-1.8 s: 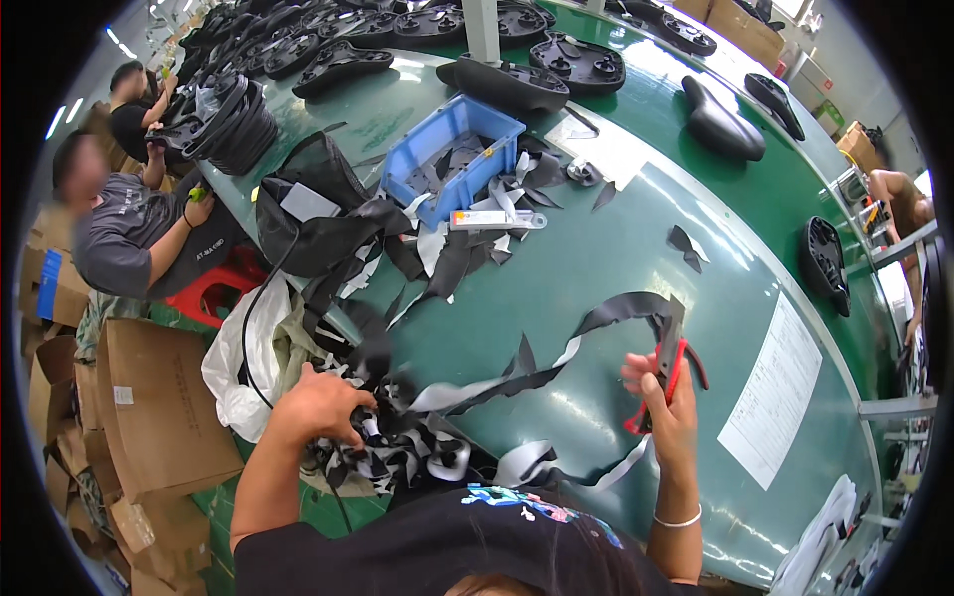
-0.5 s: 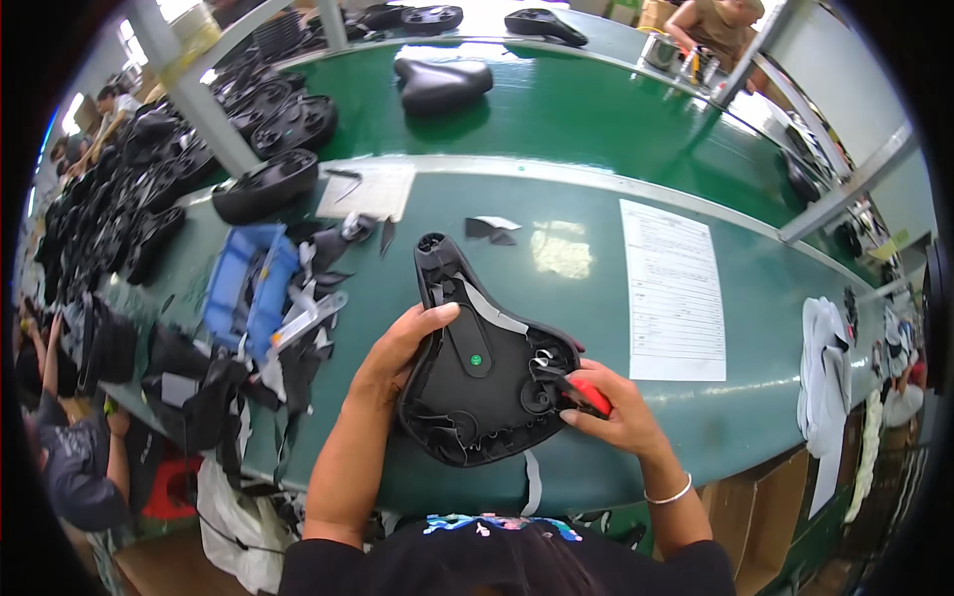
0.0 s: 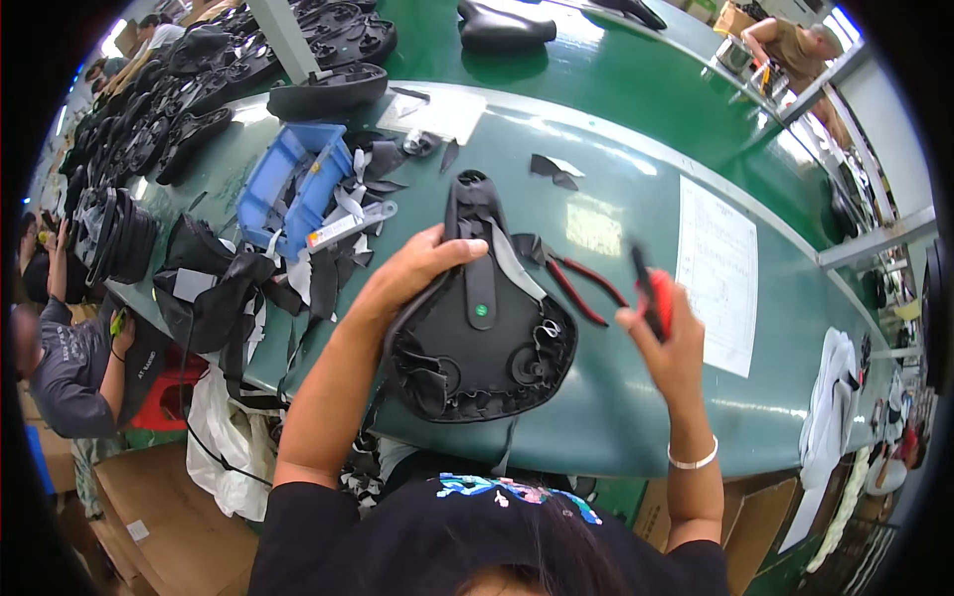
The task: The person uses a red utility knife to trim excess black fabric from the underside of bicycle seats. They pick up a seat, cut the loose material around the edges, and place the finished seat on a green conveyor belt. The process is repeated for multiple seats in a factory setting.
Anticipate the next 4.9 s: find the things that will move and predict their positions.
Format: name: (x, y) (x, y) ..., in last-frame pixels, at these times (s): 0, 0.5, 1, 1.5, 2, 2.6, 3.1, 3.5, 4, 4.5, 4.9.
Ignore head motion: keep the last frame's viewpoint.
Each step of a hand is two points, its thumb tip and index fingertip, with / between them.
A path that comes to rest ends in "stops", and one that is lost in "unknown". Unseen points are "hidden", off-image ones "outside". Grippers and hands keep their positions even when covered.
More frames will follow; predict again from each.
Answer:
red utility knife: (653, 295) (525, 38) (585, 149) (609, 317) (628, 395) (603, 333) (572, 361) (574, 409) (528, 296) (546, 301) (575, 341)
black bicycle seat with green sticker: (480, 316) (489, 293) (489, 284) (498, 305) (475, 347) (469, 355) (462, 356) (481, 362) (484, 365) (493, 373) (491, 358)
black bicycle seat: (502, 27) (475, 18) (399, 36) stops
black fabric offcut: hidden hidden hidden (561, 325) (561, 325) (528, 310) (445, 220) (494, 282) (408, 234) (425, 211) (425, 211)
left hand: (480, 243)/(483, 247) (486, 241)/(502, 224) (486, 225)/(499, 215) (500, 232)/(498, 225) (440, 283)/(434, 276) (536, 318)/(529, 309) (452, 211)/(479, 221) (470, 295)/(460, 270) (440, 283)/(406, 247) (526, 341)/(534, 322) (548, 334)/(538, 326)
right hand: (624, 305)/(642, 263) (506, 32)/(519, 29) (571, 134)/(578, 124) (620, 347)/(593, 305) (587, 412)/(622, 362) (583, 368)/(606, 310) (579, 404)/(578, 354) (579, 444)/(586, 394) (547, 339)/(560, 294) (537, 343)/(568, 293) (579, 377)/(587, 324)

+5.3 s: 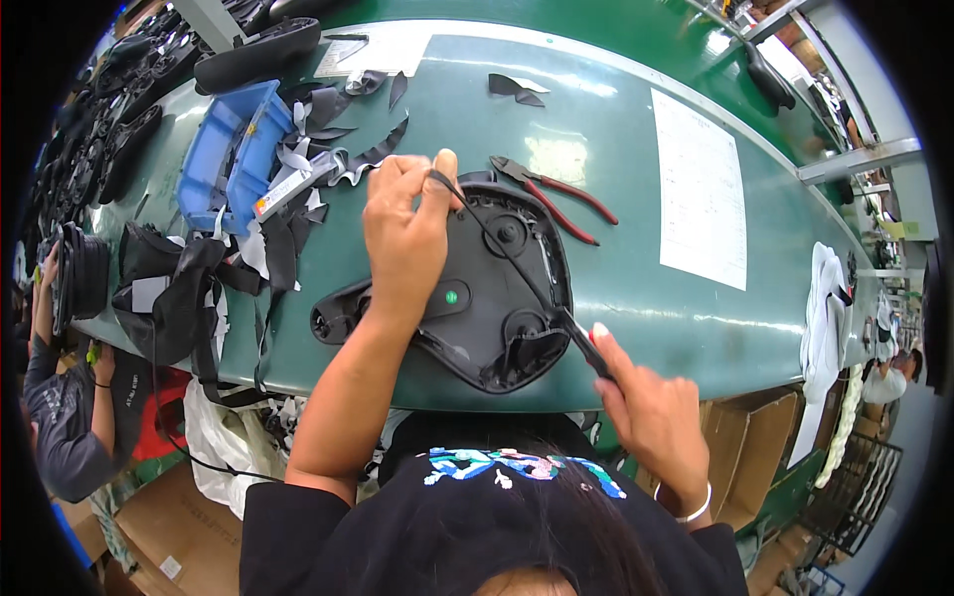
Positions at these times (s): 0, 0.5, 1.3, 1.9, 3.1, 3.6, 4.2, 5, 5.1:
red utility knife: (587, 347) (584, 276) (584, 324) (604, 329) (733, 69) (723, 79) (647, 294) (590, 366) (621, 358)
black bicycle seat with green sticker: (474, 294) (474, 294) (474, 294) (469, 330) outside stops
black bicycle seat: (771, 82) (771, 82) (771, 82) (771, 82) (729, 39) (715, 46) (575, 238) (472, 310) (460, 318)
thin black fabric strip: (492, 238) (377, 243) (404, 212) hidden hidden hidden hidden hidden hidden
left hand: (450, 164)/(451, 170) (261, 170)/(307, 257) (296, 157)/(299, 199) (434, 254)/(417, 252) (623, 232)/(625, 221) (626, 219)/(628, 207) (511, 174)/(517, 157) (431, 218)/(426, 222) (410, 240)/(410, 237)
right hand: (605, 378)/(602, 321) (621, 310)/(589, 259) (610, 369)/(599, 311) (582, 360)/(600, 314) (729, 56)/(736, 61) (706, 72)/(711, 72) (633, 322)/(646, 287) (586, 390)/(601, 333) (599, 379)/(631, 320)

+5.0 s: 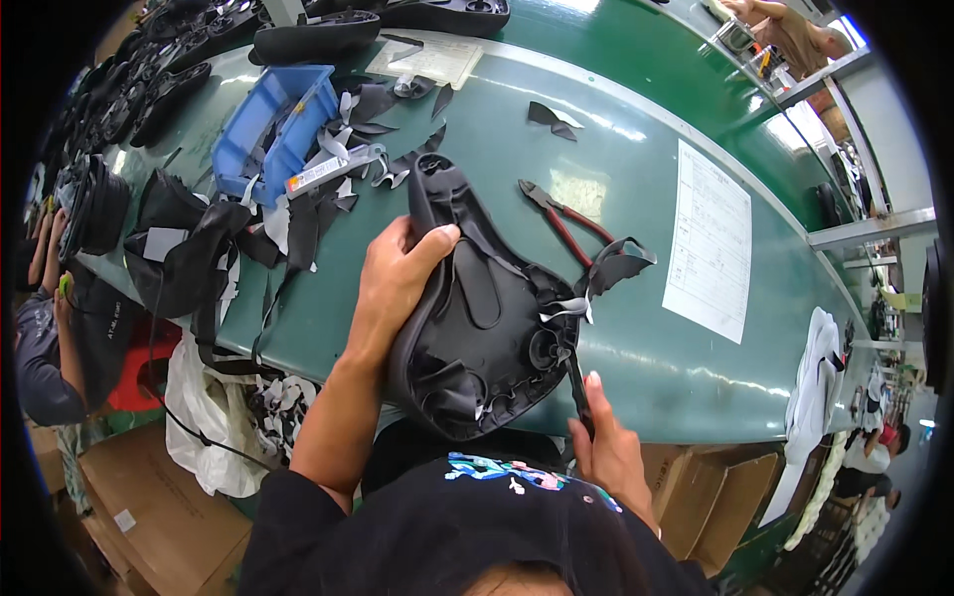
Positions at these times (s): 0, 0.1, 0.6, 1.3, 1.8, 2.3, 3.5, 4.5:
red utility knife: (580, 393) (611, 389) (609, 271) (574, 302) (571, 273) (571, 263) (649, 346) (785, 181)
black bicycle seat: (477, 320) (465, 327) (461, 320) (469, 311) (469, 311) (469, 311) (469, 331) (556, 27)
black bicycle seat: (831, 196) (831, 196) (831, 196) (831, 196) (831, 196) (831, 196) (831, 196) (805, 156)
black fabric strip with white backing: hidden hidden (542, 287) (481, 182) (518, 192) (402, 268) hidden hidden
left hand: (449, 229)/(443, 233) (427, 246)/(425, 245) (500, 290)/(500, 239) (482, 182)/(501, 214) (490, 212)/(476, 204) (349, 237)/(399, 282) (466, 240)/(463, 235) (652, 315)/(660, 287)
right hand: (572, 417)/(595, 363) (587, 406)/(625, 353) (583, 310)/(610, 245) (580, 345)/(585, 289) (590, 319)/(588, 267) (613, 288)/(580, 250) (629, 354)/(645, 332) (782, 165)/(789, 171)

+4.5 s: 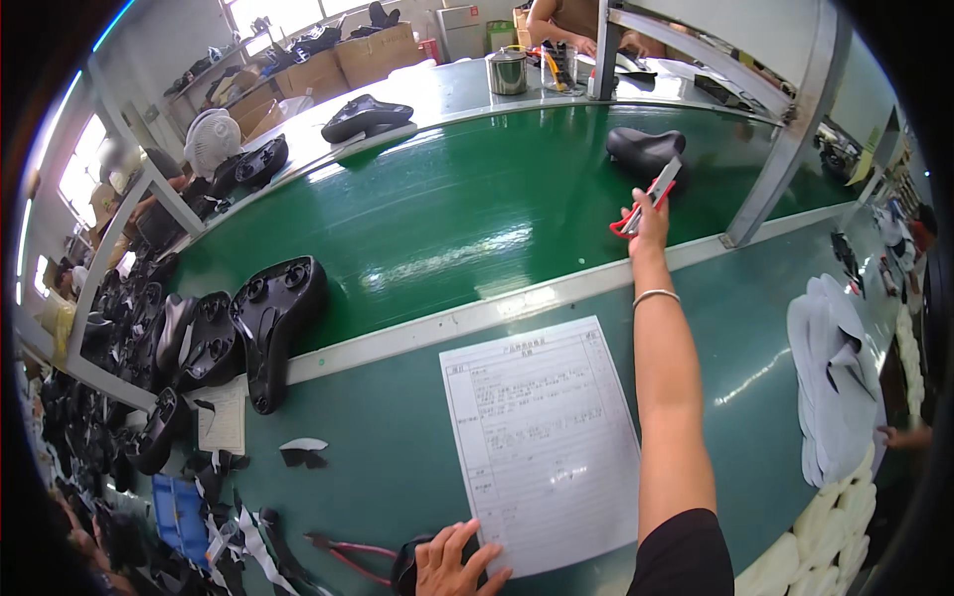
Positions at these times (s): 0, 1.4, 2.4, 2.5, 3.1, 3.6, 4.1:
red utility knife: (650, 201) outside outside (379, 593) outside outside outside
black bicycle seat: (644, 150) outside outside outside outside outside outside
black fabric strip with grey backing: hidden hidden hidden outside outside (298, 573) outside
left hand: (503, 570)/(492, 547) (293, 586)/(312, 556) outside outside outside (298, 574)/(284, 561) outside
right hand: (631, 189)/(648, 180) outside outside outside/(368, 578) outside outside/(373, 590) outside/(354, 590)

